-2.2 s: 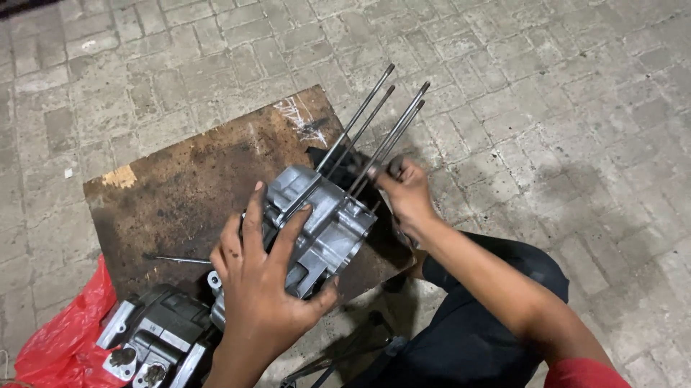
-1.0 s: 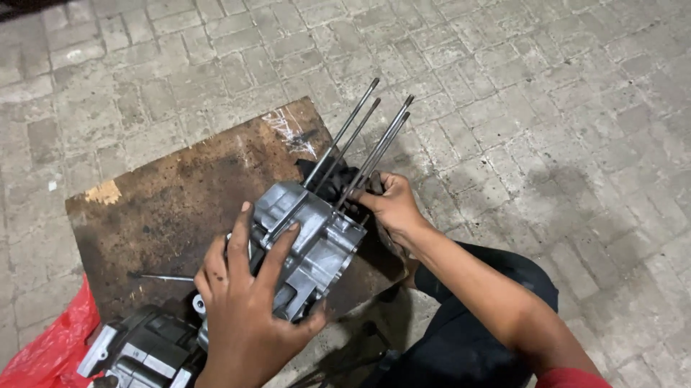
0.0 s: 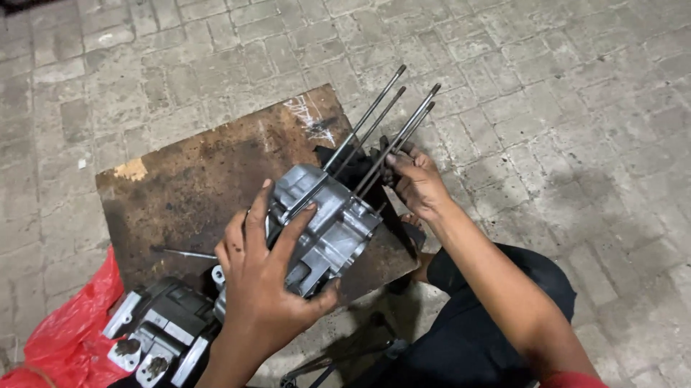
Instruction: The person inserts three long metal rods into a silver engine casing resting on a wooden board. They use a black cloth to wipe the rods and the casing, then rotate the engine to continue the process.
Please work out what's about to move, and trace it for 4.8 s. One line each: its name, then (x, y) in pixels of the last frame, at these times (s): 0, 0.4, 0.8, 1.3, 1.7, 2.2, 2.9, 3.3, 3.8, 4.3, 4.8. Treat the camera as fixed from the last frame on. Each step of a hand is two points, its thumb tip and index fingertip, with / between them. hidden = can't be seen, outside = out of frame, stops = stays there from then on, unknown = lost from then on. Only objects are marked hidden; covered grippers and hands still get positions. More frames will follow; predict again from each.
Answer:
small dark piece of sandpaper: (390, 162) (405, 135) (390, 180) (415, 142) (415, 134) (395, 171) (416, 164) (406, 169) (444, 132) (453, 122) (416, 156)
right hand: (393, 161)/(393, 144) (411, 135)/(408, 121) (385, 181)/(383, 170) (418, 146)/(410, 118) (407, 147)/(410, 110) (394, 185)/(402, 171) (419, 163)/(411, 145) (412, 167)/(399, 155) (447, 136)/(440, 117) (456, 119)/(460, 107) (414, 159)/(404, 156)

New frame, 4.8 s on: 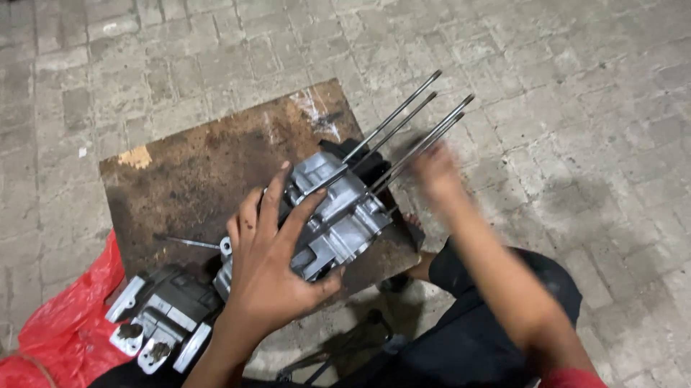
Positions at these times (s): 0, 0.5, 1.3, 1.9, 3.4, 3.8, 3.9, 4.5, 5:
silver engine casing with long studs: (320, 221) (321, 224) (324, 232) (340, 229) (340, 234) (359, 239) (359, 239) (379, 226) (347, 218)
small dark piece of sandpaper: (419, 153) (396, 170) (420, 162) (442, 176) (435, 155) (430, 161) (435, 161) (441, 159) (439, 156)
left hand: (336, 279)/(322, 195) (337, 281)/(324, 198) (340, 281)/(313, 197) (327, 251)/(310, 171) (361, 206)/(302, 152) (410, 188)/(395, 106) (450, 172)/(408, 113) (465, 99)/(412, 132) (411, 118)/(401, 110)
right hand: (418, 156)/(407, 153) (390, 178)/(394, 160) (428, 167)/(428, 158) (440, 178)/(447, 180) (451, 143)/(438, 139) (442, 146)/(437, 146) (440, 143)/(442, 148) (450, 146)/(447, 150) (431, 158)/(433, 159)

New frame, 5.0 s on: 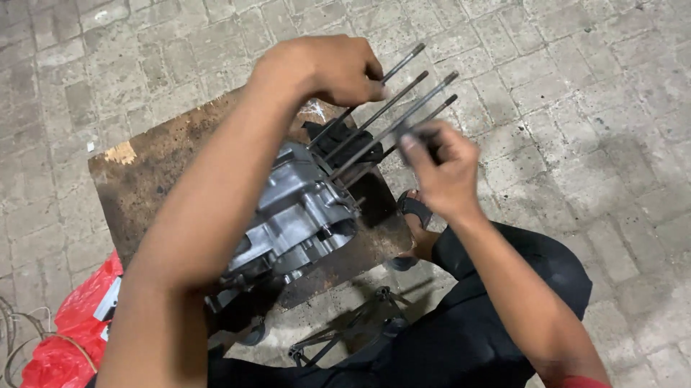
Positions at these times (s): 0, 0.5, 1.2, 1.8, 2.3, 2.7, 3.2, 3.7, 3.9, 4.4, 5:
silver engine casing with long studs: (286, 221) (276, 205) (271, 206) (271, 215) (267, 220) (279, 224) (286, 228) (285, 228) (281, 224) (268, 223) (269, 222)
small dark piece of sandpaper: (412, 138) (367, 169) (383, 106) (356, 113) (389, 125) (389, 149) (369, 165) (378, 149) (357, 170) (404, 138) (386, 151)
left hand: (379, 95)/(373, 85) (347, 87)/(352, 81) (341, 82)/(347, 77) (322, 84)/(327, 91) (316, 94)/(325, 96) (320, 100)/(334, 100) (339, 110)/(350, 108) (337, 100)/(346, 101) (334, 99)/(343, 103) (329, 93)/(338, 99) (335, 93)/(339, 100)
right hand: (403, 141)/(407, 141) (365, 167)/(368, 166) (378, 108)/(386, 115) (352, 113)/(362, 124) (386, 128)/(392, 120) (395, 156)/(401, 153) (363, 165)/(368, 164) (371, 145)/(379, 151) (349, 168)/(356, 171) (395, 141)/(398, 137) (375, 152)/(385, 144)

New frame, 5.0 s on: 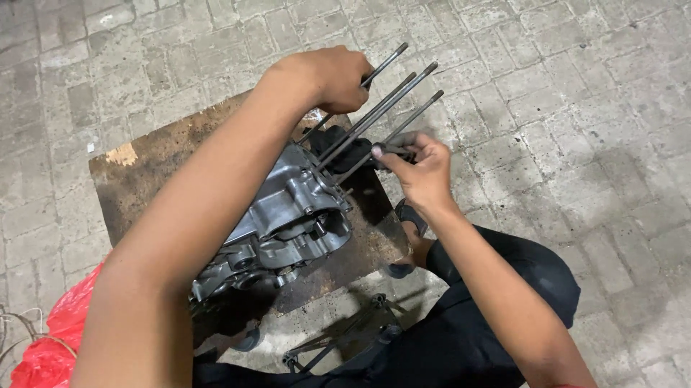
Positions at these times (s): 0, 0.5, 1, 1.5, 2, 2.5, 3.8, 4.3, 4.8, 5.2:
silver engine casing with long studs: (275, 223) (275, 222) (274, 219) (272, 222) (280, 216) (261, 203) (262, 184) (262, 182) (259, 218) (261, 225)
small dark piece of sandpaper: (389, 154) (423, 126) (426, 123) (387, 162) (391, 158) (394, 154) (412, 142) (345, 177) (340, 191) (343, 197)
left hand: (339, 96)/(343, 104) (342, 97)/(344, 102) (342, 96)/(338, 107) (360, 103)/(354, 103) (306, 211)/(277, 114) (285, 187)/(262, 100) (270, 138)/(253, 91) (264, 132)/(254, 95) (260, 161)/(246, 148) (271, 168)/(259, 156)
right hand: (379, 155)/(388, 147) (402, 126)/(414, 124) (416, 115)/(419, 108) (380, 153)/(381, 153) (385, 146)/(387, 146) (388, 140)/(389, 142) (406, 150)/(404, 149) (337, 179)/(328, 175) (328, 193)/(329, 181) (334, 204)/(329, 196)

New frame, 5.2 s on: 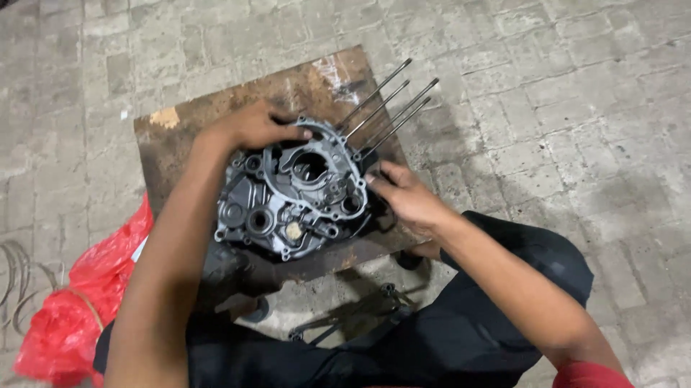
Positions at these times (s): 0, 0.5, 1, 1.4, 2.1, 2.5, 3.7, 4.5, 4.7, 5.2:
silver engine casing with long studs: (292, 192) (296, 189) (300, 184) (303, 185) (305, 182) (305, 183) (303, 186) stops
small dark piece of sandpaper: (374, 172) (430, 131) (420, 118) (412, 133) (419, 111) (428, 100) (426, 101) (427, 103) (386, 143) (377, 161)
left hand: (310, 137)/(296, 128) (340, 250)/(324, 180) (360, 225)/(356, 198) (357, 230)/(355, 204) (362, 230)/(359, 210) (363, 231)/(357, 216) (362, 233)/(355, 221) stops
right hand: (365, 176)/(360, 170) (418, 137)/(420, 138) (406, 115)/(415, 117) (400, 133)/(409, 138) (413, 112)/(420, 120) (426, 97)/(434, 106) (422, 101)/(431, 111) (424, 99)/(428, 105) (379, 138)/(392, 152) (372, 158)/(382, 161)

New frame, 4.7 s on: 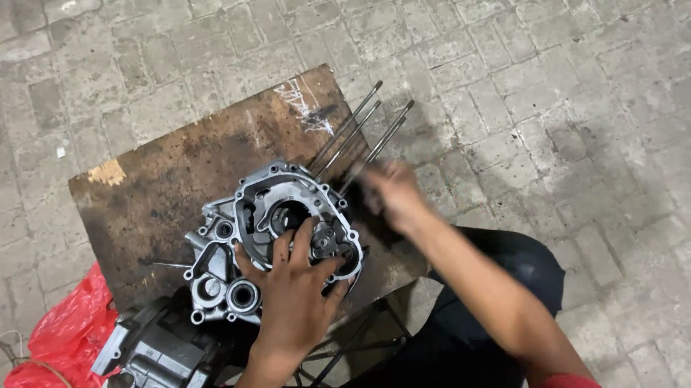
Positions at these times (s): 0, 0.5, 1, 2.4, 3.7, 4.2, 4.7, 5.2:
small dark piece of sandpaper: (363, 175) (353, 188) (370, 185) (372, 175) (360, 183) (384, 146) (357, 181) (372, 155)
right hand: (355, 170)/(370, 184) (348, 186)/(359, 187) (361, 172)/(369, 173) (355, 174)/(360, 173) (349, 181)/(368, 191) (375, 142)/(388, 156) (343, 183)/(361, 196) (379, 166)/(382, 160)

